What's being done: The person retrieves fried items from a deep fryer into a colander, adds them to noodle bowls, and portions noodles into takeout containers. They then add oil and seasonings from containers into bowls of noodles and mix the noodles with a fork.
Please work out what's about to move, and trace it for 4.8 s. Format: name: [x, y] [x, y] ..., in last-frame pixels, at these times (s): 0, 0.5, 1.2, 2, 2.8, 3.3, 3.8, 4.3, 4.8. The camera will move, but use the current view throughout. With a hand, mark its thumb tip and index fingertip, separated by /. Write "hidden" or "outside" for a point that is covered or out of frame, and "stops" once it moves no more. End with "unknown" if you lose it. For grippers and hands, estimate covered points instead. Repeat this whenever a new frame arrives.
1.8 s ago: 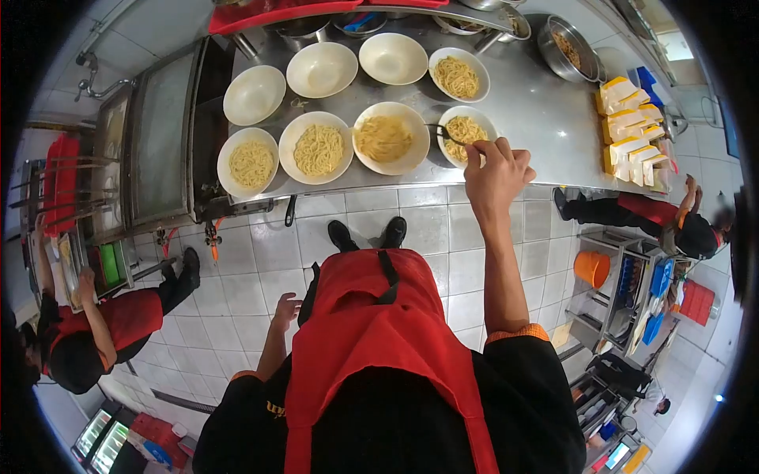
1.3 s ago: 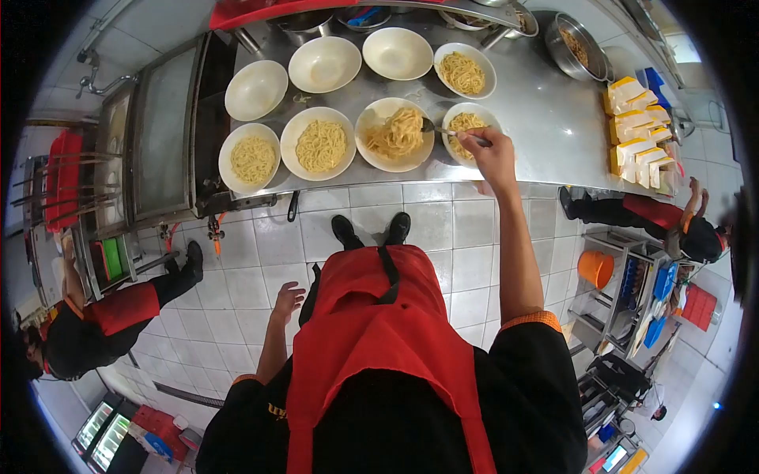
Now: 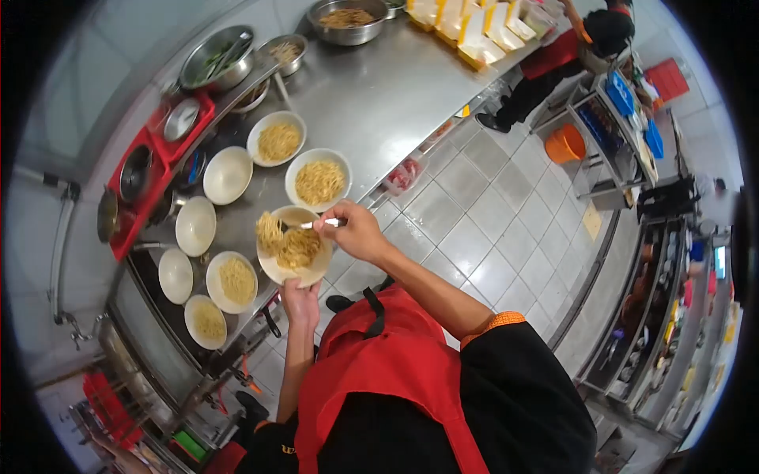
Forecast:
metal fork: [306, 225] [441, 150] [545, 8] [498, 41] [489, 38] [498, 36] [500, 23] [344, 107] [318, 181]
cream ceramic bowl: [294, 246] [420, 167] [495, 44] [488, 35] [480, 31] [459, 33] [423, 135] [281, 280] [247, 240]
portion of yellow noodles: [289, 243] [404, 172] [525, 8] [491, 48] [483, 54] stops
left hand: [298, 277]/[287, 258] [394, 189]/[393, 175] [486, 50]/[468, 49] [490, 40]/[471, 36] [482, 37]/[470, 30] [470, 42]/[456, 38] [443, 147]/[418, 154] [298, 295]/[293, 304] [266, 247]/[274, 255]
right hand: [322, 228]/[324, 225] [456, 154]/[454, 156] [557, 13]/[554, 18] [508, 41]/[508, 39] [495, 37]/[497, 37] [504, 36]/[505, 35] [511, 21]/[512, 20] [361, 109]/[362, 111] [323, 167]/[322, 165]

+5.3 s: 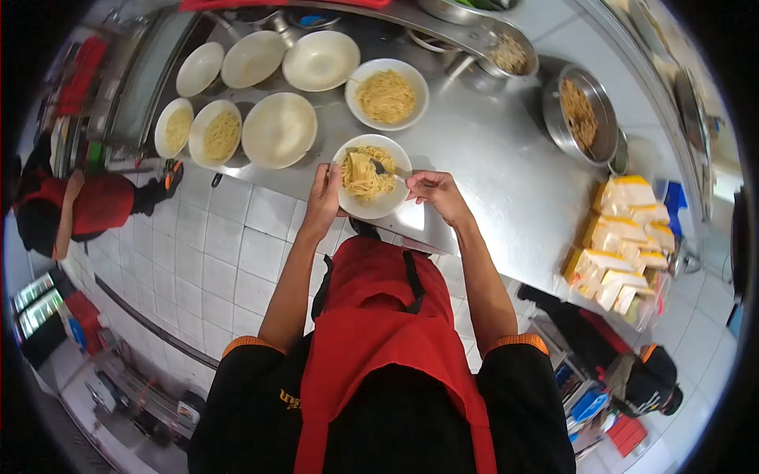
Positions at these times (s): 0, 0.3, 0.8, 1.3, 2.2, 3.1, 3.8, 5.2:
metal fork: [395, 174] [506, 226] [614, 317] [629, 324] [625, 323] [617, 314] hidden [419, 99]
white bowl with rooster print: [371, 177] [466, 215] [601, 287] [618, 304] [627, 291] [634, 289] [639, 290] [331, 161]
portion of yellow noodles: [368, 173] [467, 214] [601, 286] [612, 298] [608, 296] [602, 289] stops
left hand: [337, 168]/[345, 171] [443, 194]/[447, 197] [613, 275]/[604, 272] [631, 295]/[624, 288] [625, 304]/[633, 291] [634, 299]/[642, 284] [644, 298]/[647, 281] [298, 163]/[300, 167]
right hand: [410, 185]/[406, 185] [519, 241]/[517, 240] [618, 325]/[620, 325] [631, 330]/[629, 329] [624, 332]/[625, 331] [618, 320]/[618, 320] [624, 318]/[623, 317] [429, 123]/[424, 126]

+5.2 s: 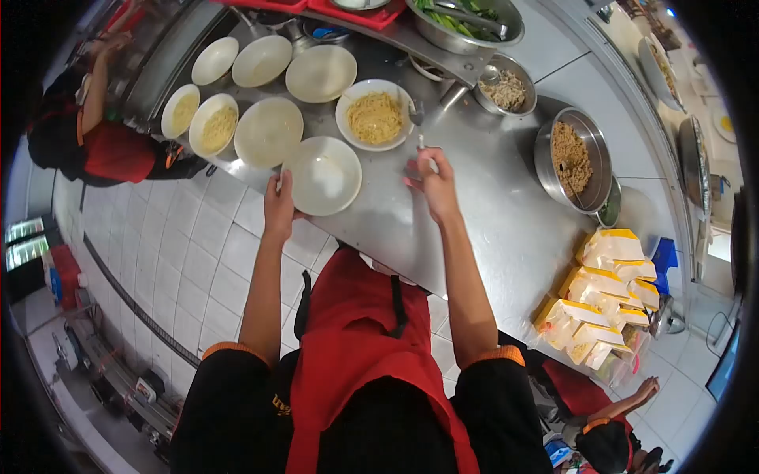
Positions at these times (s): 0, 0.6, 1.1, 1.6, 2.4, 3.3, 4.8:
metal fork: [419, 128] [412, 90] [558, 256] [579, 431] [614, 422] hidden [621, 387]
white ceramic bowl: [376, 115] [378, 113] [495, 225] [544, 384] [593, 383] [609, 362] [623, 360]
portion of yellow noodles: [375, 118] [378, 117] [486, 221] [544, 382] [599, 387] [598, 362] [590, 347]
left hand: [288, 172]/[291, 176] [357, 108]/[339, 107] [486, 195]/[487, 188] [569, 361]/[563, 356] [607, 370]/[603, 363] [615, 365]/[616, 353] [630, 361]/[637, 349]
right hand: [423, 154]/[419, 156] [412, 115]/[407, 120] [521, 268]/[511, 264] [564, 426]/[568, 425] [602, 419]/[599, 417] [604, 390]/[606, 387] [609, 385]/[609, 385]

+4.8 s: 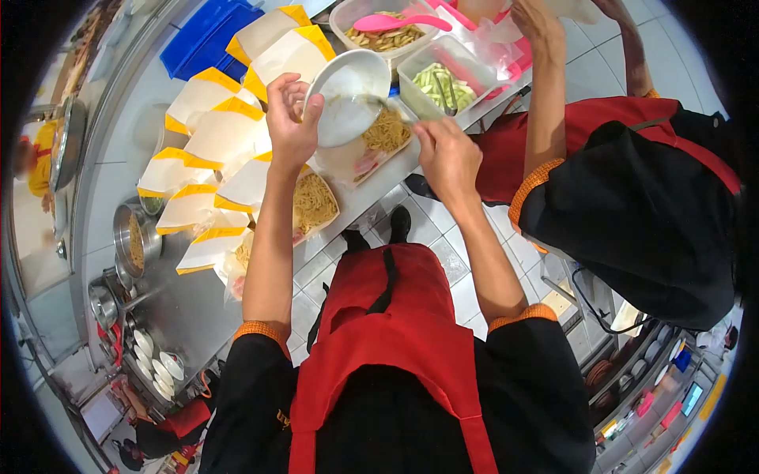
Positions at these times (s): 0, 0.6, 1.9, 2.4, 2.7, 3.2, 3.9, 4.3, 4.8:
metal fork: [397, 114] [363, 140] hidden hidden [171, 316] [165, 348] [162, 373] stops
white ceramic bowl: [346, 98] [361, 107] [218, 244] [183, 353] [162, 330] [154, 328] stops
left hand: [321, 95]/[298, 77] [354, 120]/[317, 108] [187, 293]/[189, 268] [185, 368]/[191, 361] [165, 340]/[172, 336] [147, 379]/[150, 372] [107, 364]/[110, 361] [107, 361]/[111, 361] [105, 388]/[109, 390]
right hand: [423, 129]/[425, 128] [380, 172]/[380, 164] [422, 175]/[423, 160] [181, 307]/[187, 307] [175, 339]/[177, 335] [134, 356]/[132, 355] [110, 369]/[105, 364] [106, 369]/[102, 364] [94, 378]/[94, 373]

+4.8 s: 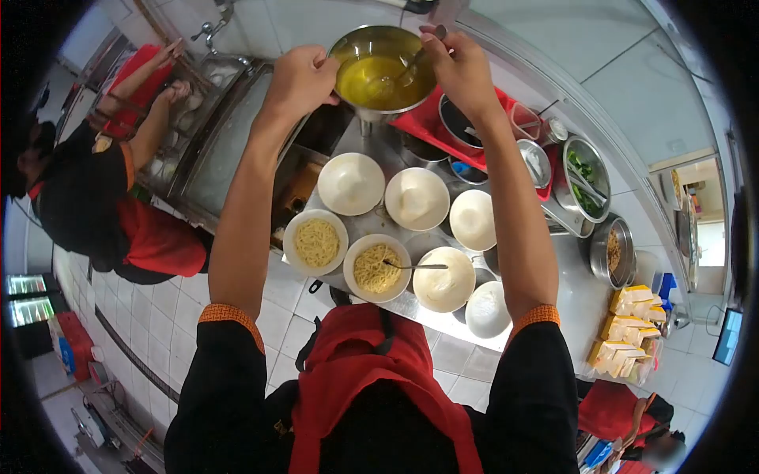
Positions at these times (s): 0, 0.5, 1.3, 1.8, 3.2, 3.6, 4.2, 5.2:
steel oil pot: [382, 72] [315, 160] [315, 200] [335, 204] [350, 59] hidden hidden hidden
small metal ladle: [407, 68] [325, 166] [316, 223] [384, 253] hidden hidden hidden hidden
small steel bowl of white seasoning: [533, 164] [533, 164] [533, 164] [533, 164] [535, 170] [545, 308] [479, 393] outside
small metal spoon: [534, 168] [534, 168] [534, 168] [534, 168] hidden hidden [483, 416] outside
left hand: [335, 60]/[324, 79] [248, 188]/[243, 196] [255, 220]/[250, 225] [285, 218]/[279, 221] [371, 71]/[371, 76] [494, 254]/[488, 237] [477, 346]/[482, 324] outside
right hand: [425, 41]/[428, 46] [353, 138]/[348, 147] [334, 230]/[332, 222] [415, 251]/[407, 249] [531, 182]/[530, 188] [536, 318]/[527, 324] [476, 422]/[472, 418] outside

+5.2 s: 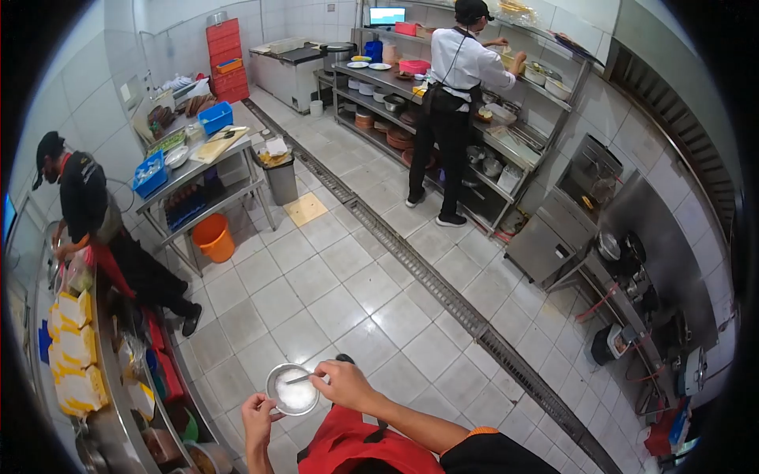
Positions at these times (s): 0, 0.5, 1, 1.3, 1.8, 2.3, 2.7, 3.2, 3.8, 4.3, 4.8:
small steel bowl of white seasoning: [293, 390] [350, 224] [369, 176] [373, 178] [359, 199] [355, 186] [354, 188] [325, 250] [350, 473] outside hidden
small metal spoon: [304, 378] [368, 192] [383, 135] [387, 142] hidden hidden hidden hidden outside outside hidden
left hand: [270, 400]/[271, 402] [330, 231]/[330, 232] [358, 182]/[359, 182] [363, 185]/[363, 184] [353, 204]/[352, 210] [353, 195]/[354, 196] [350, 199]/[350, 198] [331, 269]/[334, 270] outside outside unknown
right hand: [314, 378]/[320, 376] [376, 202]/[376, 202] [378, 148]/[380, 151] [382, 154]/[382, 156] [370, 156]/[372, 157] [368, 163]/[367, 162] [361, 161]/[361, 161] [328, 230]/[325, 230] outside/[302, 472] outside unknown

